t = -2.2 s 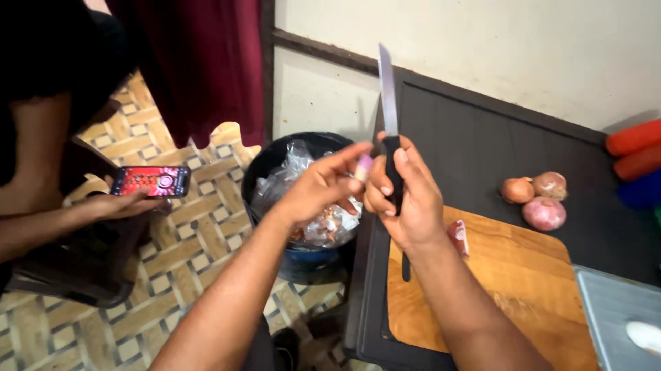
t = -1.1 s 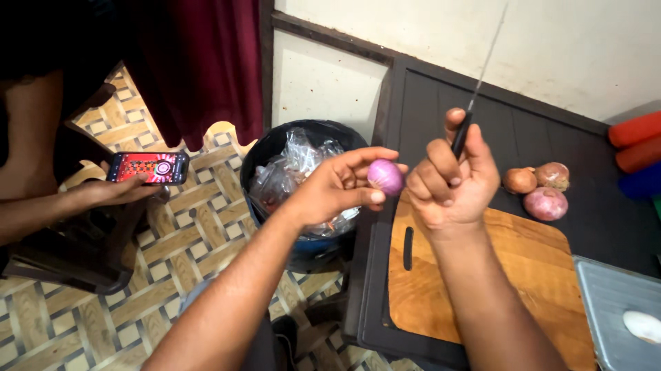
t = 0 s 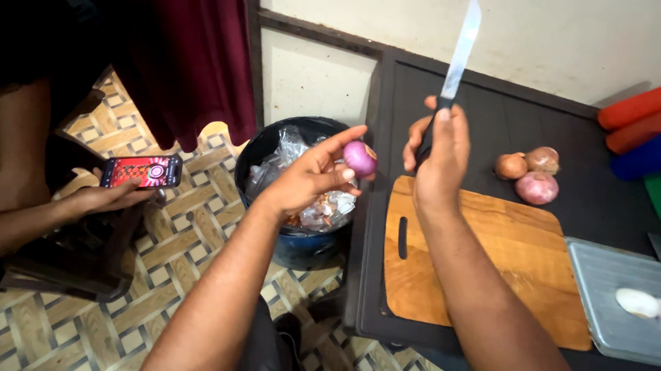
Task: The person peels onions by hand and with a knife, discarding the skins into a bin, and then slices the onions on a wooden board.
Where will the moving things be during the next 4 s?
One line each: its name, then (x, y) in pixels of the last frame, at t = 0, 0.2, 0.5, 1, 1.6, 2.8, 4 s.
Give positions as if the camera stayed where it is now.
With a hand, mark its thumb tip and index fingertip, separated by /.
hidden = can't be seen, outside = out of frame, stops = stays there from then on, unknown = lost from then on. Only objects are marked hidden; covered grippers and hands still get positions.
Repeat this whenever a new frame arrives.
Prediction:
black-handled knife: (449, 91) outside (568, 257) (534, 323) (557, 325) (644, 349) (526, 228)
peeled purple onion half: (359, 159) (370, 176) (472, 272) (529, 296) (530, 304) (629, 314) outside
left hand: (355, 175)/(365, 130) (366, 191)/(379, 147) (443, 269)/(481, 249) (493, 293)/(527, 267) (497, 290)/(523, 273) (589, 304)/(612, 264) (450, 237)/(436, 214)
right hand: (456, 106)/(435, 98) (657, 112)/(609, 90) (569, 278)/(575, 253) (531, 365)/(542, 329) (551, 361)/(566, 326) outside/(637, 343) (503, 264)/(511, 242)

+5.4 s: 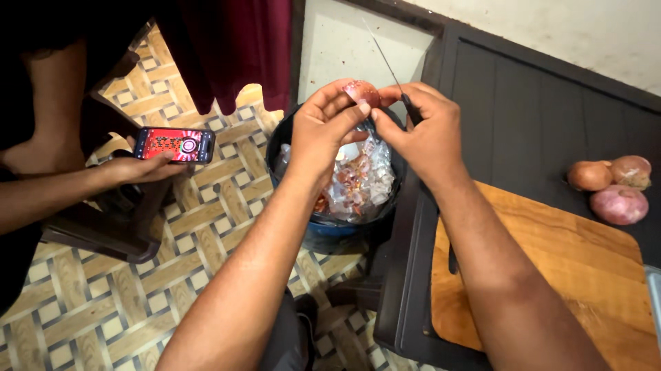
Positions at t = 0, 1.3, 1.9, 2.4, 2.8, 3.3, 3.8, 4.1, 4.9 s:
black-handled knife: (398, 85) (361, 107) (358, 105) (359, 107) (359, 108) (363, 108) (364, 98) (370, 91) (389, 81)
red onion half: (362, 95) (310, 75) (315, 78) (314, 80) (314, 80) (317, 81) (331, 84) (327, 88) (361, 122)
left hand: (361, 105)/(354, 82) (314, 84)/(295, 59) (318, 88)/(305, 64) (318, 89)/(310, 68) (318, 90)/(312, 68) (321, 91)/(313, 69) (333, 96)/(320, 68) (329, 106)/(311, 61) (353, 139)/(364, 103)
right hand: (377, 113)/(382, 93) (368, 127)/(365, 99) (363, 123)/(362, 97) (363, 123)/(361, 100) (365, 126)/(363, 102) (367, 126)/(367, 104) (367, 111)/(371, 92) (378, 111)/(381, 96) (375, 109)/(381, 107)

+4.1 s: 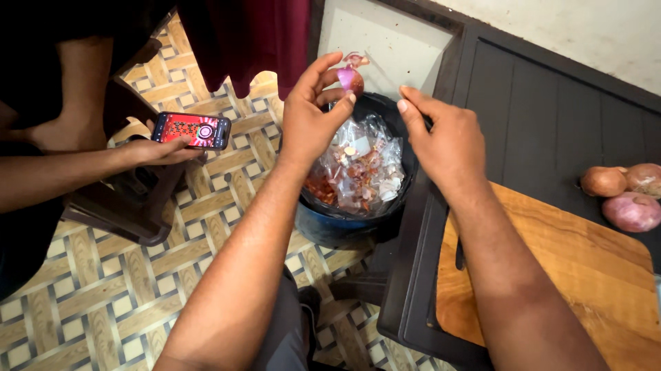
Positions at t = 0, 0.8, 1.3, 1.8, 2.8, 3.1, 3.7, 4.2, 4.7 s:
black-handled knife: (393, 85) (412, 75) (417, 77) (423, 71) (412, 78) (400, 80) (413, 73) (436, 77) (449, 81)
red onion half: (350, 80) (382, 115) (379, 106) (368, 105) (373, 108) (375, 104) (379, 103) (385, 84) (393, 88)
left hand: (351, 98)/(336, 53) (373, 132)/(388, 96) (371, 126)/(377, 87) (362, 125)/(364, 75) (373, 130)/(366, 81) (374, 124)/(367, 80) (375, 122)/(371, 75) (307, 104)/(399, 85) (295, 90)/(363, 58)
right hand: (401, 104)/(404, 90) (397, 103)/(403, 101) (403, 103)/(413, 99) (414, 99)/(431, 84) (391, 112)/(405, 82) (382, 127)/(395, 83) (383, 121)/(393, 83) (400, 106)/(388, 71) (399, 107)/(411, 81)

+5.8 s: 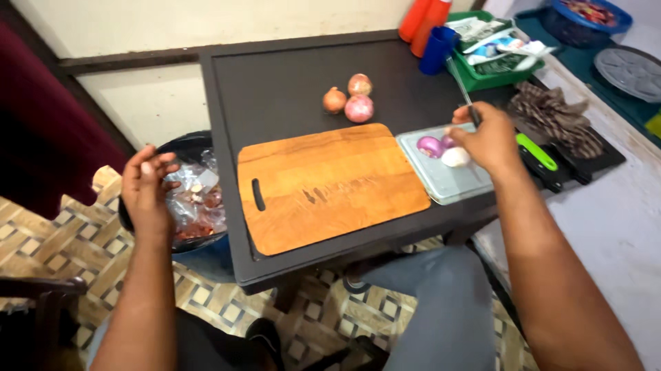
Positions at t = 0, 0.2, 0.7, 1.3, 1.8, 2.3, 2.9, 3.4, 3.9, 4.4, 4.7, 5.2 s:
black-handled knife: (466, 97) (415, 86) (349, 80) (284, 79) (304, 119) (356, 152) (343, 193) (334, 198) (327, 199) (329, 207) (333, 198) (316, 153)
small orange-brown onion: (334, 100) (334, 100) (334, 100) (303, 105) (275, 162) (309, 184) (308, 181) (304, 184) (308, 188) (306, 185) (305, 185) (292, 179)
left hand: (150, 162)/(154, 149) (174, 157)/(174, 148) (187, 143)/(187, 136) (207, 145)/(198, 135) (284, 180)/(267, 149) (313, 203)/(315, 175) (314, 198)/(311, 168) (311, 200)/(311, 170) (310, 203)/(310, 170) (309, 201)/(306, 169) (309, 200)/(304, 170) (299, 195)/(277, 163)
right hand: (444, 135)/(458, 118) (397, 122)/(410, 111) (342, 116)/(362, 89) (296, 104)/(301, 86) (277, 161)/(297, 141) (364, 184)/(365, 167) (352, 219)/(352, 191) (346, 225)/(342, 197) (339, 221)/(337, 195) (341, 230)/(337, 202) (346, 225)/(345, 199) (314, 175)/(316, 181)

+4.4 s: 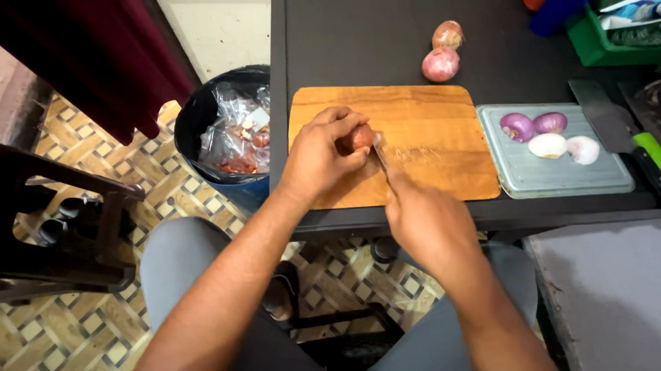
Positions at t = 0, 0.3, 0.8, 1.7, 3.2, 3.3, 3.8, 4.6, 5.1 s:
black-handled knife: (383, 165) (389, 156) (380, 100) outside (417, 145) (415, 144) (412, 141) (404, 141) (404, 145)
small orange-brown onion: (360, 137) (360, 137) (341, 125) (187, 68) (392, 121) (391, 122) (388, 120) stops
left hand: (362, 155)/(365, 118) (362, 154)/(363, 118) (352, 145)/(335, 105) (196, 80)/(177, 52) (394, 142)/(397, 106) (394, 143)/(397, 107) (390, 141)/(394, 100) (388, 138)/(389, 105) (384, 135)/(386, 104)
right hand: (391, 192)/(392, 161) (398, 188)/(402, 160) (374, 126)/(373, 133) (217, 25)/(234, 32) (421, 181)/(428, 142) (420, 179)/(425, 141) (417, 175)/(421, 142) (405, 166)/(410, 138) (404, 166)/(406, 138)

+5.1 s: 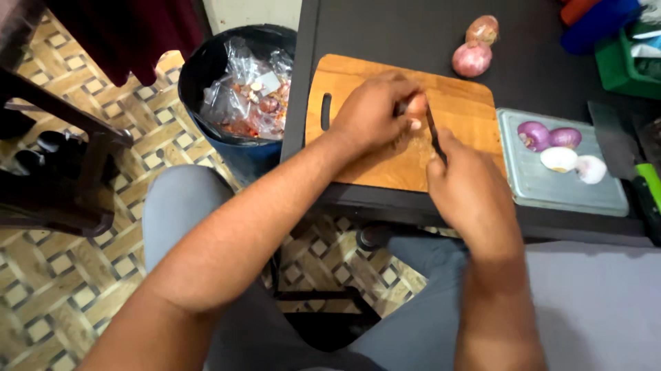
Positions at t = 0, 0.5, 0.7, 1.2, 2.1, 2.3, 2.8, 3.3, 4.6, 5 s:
black-handled knife: (434, 134) (466, 154) (492, 106) outside outside outside outside outside outside outside
small orange-brown onion: (415, 106) (411, 103) (403, 80) outside outside outside outside outside outside outside
small onion end slice: hidden (431, 114) (431, 114) (279, 5) hidden hidden hidden hidden hidden hidden
left hand: (412, 121)/(421, 89) (413, 122)/(418, 82) (396, 100)/(402, 58) (254, 13)/outside outside (228, 7)/outside (232, 12)/outside (216, 2)/outside (217, 3)/outside outside
right hand: (431, 155)/(436, 127) (455, 189)/(469, 155) (467, 141)/(482, 110) (266, 12)/(273, 23) (256, 11)/(264, 11) (260, 3)/outside (252, 9)/(256, 12) (257, 9)/(261, 11) (262, 11)/outside (277, 21)/outside

